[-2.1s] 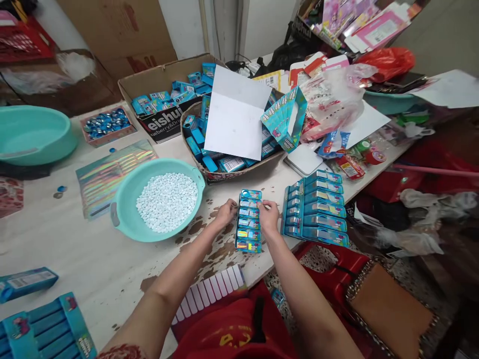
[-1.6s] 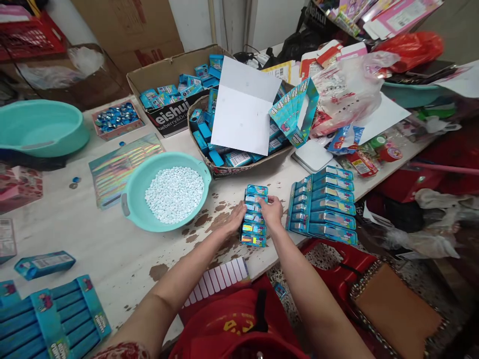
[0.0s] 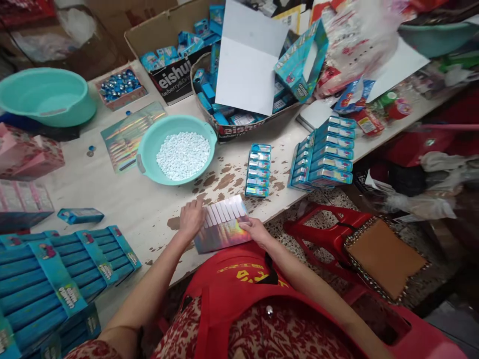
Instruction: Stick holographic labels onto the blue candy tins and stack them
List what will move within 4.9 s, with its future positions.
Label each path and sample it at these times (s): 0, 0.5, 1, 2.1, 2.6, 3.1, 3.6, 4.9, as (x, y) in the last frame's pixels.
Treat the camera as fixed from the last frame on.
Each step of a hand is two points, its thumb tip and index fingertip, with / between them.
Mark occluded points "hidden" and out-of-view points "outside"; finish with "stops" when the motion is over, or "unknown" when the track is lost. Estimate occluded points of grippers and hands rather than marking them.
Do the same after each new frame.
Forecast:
holographic label sheet: (222, 224) (230, 226) (249, 221) (264, 234) (246, 229) (233, 240) (227, 248) (225, 231)
left hand: (209, 209)/(208, 206) (248, 228)/(248, 216) (220, 221)/(219, 221) (228, 240)/(228, 236) (233, 240)/(236, 241) (206, 236)/(208, 240) (196, 248)/(197, 253) (235, 217)/(237, 221)
right hand: (239, 224)/(238, 221) (249, 227)/(245, 224) (278, 219)/(275, 216) (306, 228)/(302, 224) (241, 241)/(238, 228) (255, 221)/(254, 223) (248, 232)/(246, 234) (248, 223)/(242, 216)

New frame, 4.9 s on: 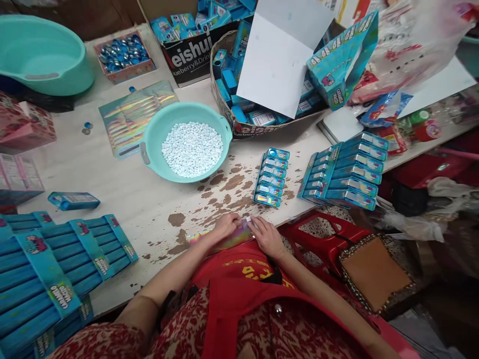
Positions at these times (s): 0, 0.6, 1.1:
holographic label: hidden (268, 209) (274, 158)
left hand: (239, 222)/(241, 227) (255, 210)/(258, 205) (268, 157)/(270, 156)
right hand: (253, 231)/(247, 223) (277, 211)/(280, 214) (283, 157)/(283, 161)

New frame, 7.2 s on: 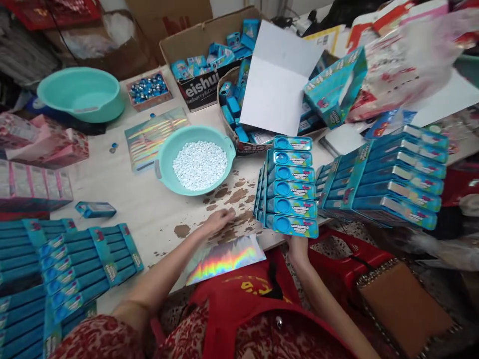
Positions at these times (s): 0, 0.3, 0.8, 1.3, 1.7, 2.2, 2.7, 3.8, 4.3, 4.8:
holographic label sheet: (225, 259) (223, 256) (224, 254) (222, 256) (230, 270) (230, 270) (230, 270) (223, 258) (219, 258) (218, 283)
holographic label: hidden hidden hidden (245, 238) (273, 247) (286, 230) (290, 221) (286, 223) stops
holographic label: hidden hidden hidden hidden hidden hidden hidden hidden (250, 247) (284, 213)
right hand: (288, 217)/(281, 217) (252, 239)/(251, 232) (249, 242)/(244, 238) (247, 244)/(247, 247) (289, 268)/(287, 271) (306, 230)/(306, 231) (305, 220)/(320, 217) (246, 249)/(239, 240) (251, 251)/(252, 256) (302, 219)/(299, 216)

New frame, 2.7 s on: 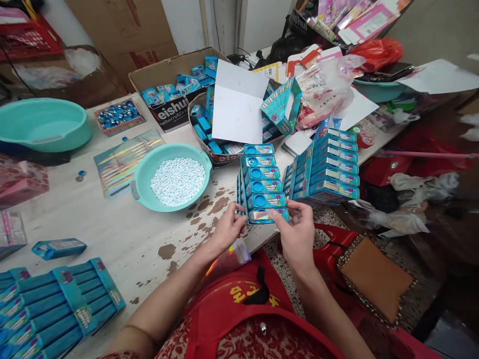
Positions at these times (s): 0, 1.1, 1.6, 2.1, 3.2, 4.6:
holographic label sheet: (223, 261) (213, 270) (208, 268) (205, 281) (213, 274) (204, 273)
holographic label: hidden hidden (236, 250) (253, 207) (257, 200) (257, 200)
left hand: (247, 214)/(244, 210) (223, 251)/(223, 255) (225, 246)/(228, 239) (242, 213)/(245, 208) (221, 256)/(220, 262) (244, 187)/(247, 185)
right hand: (273, 211)/(285, 206) (235, 256)/(227, 248) (237, 253)/(239, 257) (267, 209)/(266, 207) (241, 250)/(240, 247) (264, 182)/(266, 186)

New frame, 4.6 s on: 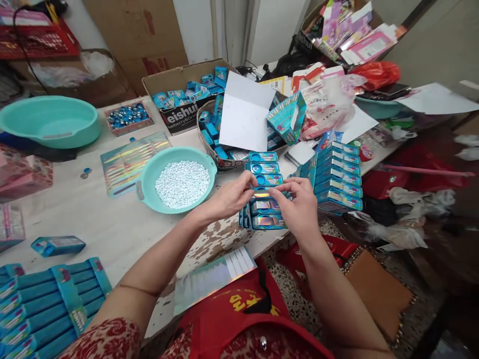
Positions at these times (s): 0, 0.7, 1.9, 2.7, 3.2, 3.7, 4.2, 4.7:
holographic label sheet: (215, 278) (215, 278) (215, 278) (215, 278) (215, 278) (215, 278) (215, 278) (217, 261)
left hand: (254, 192)/(257, 190) (259, 233)/(248, 203) (254, 163)/(252, 165) (311, 245)/(307, 243) (279, 274)/(279, 266) (212, 228)/(214, 230) (224, 223)/(223, 221) (225, 254)/(220, 256)
right hand: (273, 188)/(275, 192) (278, 188)/(282, 180) (283, 162)/(280, 163) (312, 231)/(308, 229) unknown

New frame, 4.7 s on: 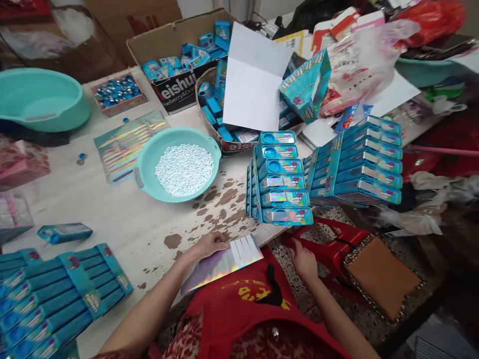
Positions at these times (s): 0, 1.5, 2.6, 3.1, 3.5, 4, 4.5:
holographic label sheet: (223, 262) (218, 265) (220, 274) (220, 274) (220, 270) (216, 266) (211, 266)
left hand: (230, 245)/(225, 245) (218, 247)/(219, 250) (260, 165)/(264, 156) (257, 172)/(253, 161) (232, 238)/(228, 232) (213, 252)/(213, 257) (216, 242)/(219, 236)
right hand: (290, 248)/(289, 242) (227, 251)/(229, 254) (282, 159)/(284, 163) (283, 160)/(291, 152) (325, 184)/(336, 173) (225, 253)/(217, 247) (230, 249)/(231, 255)

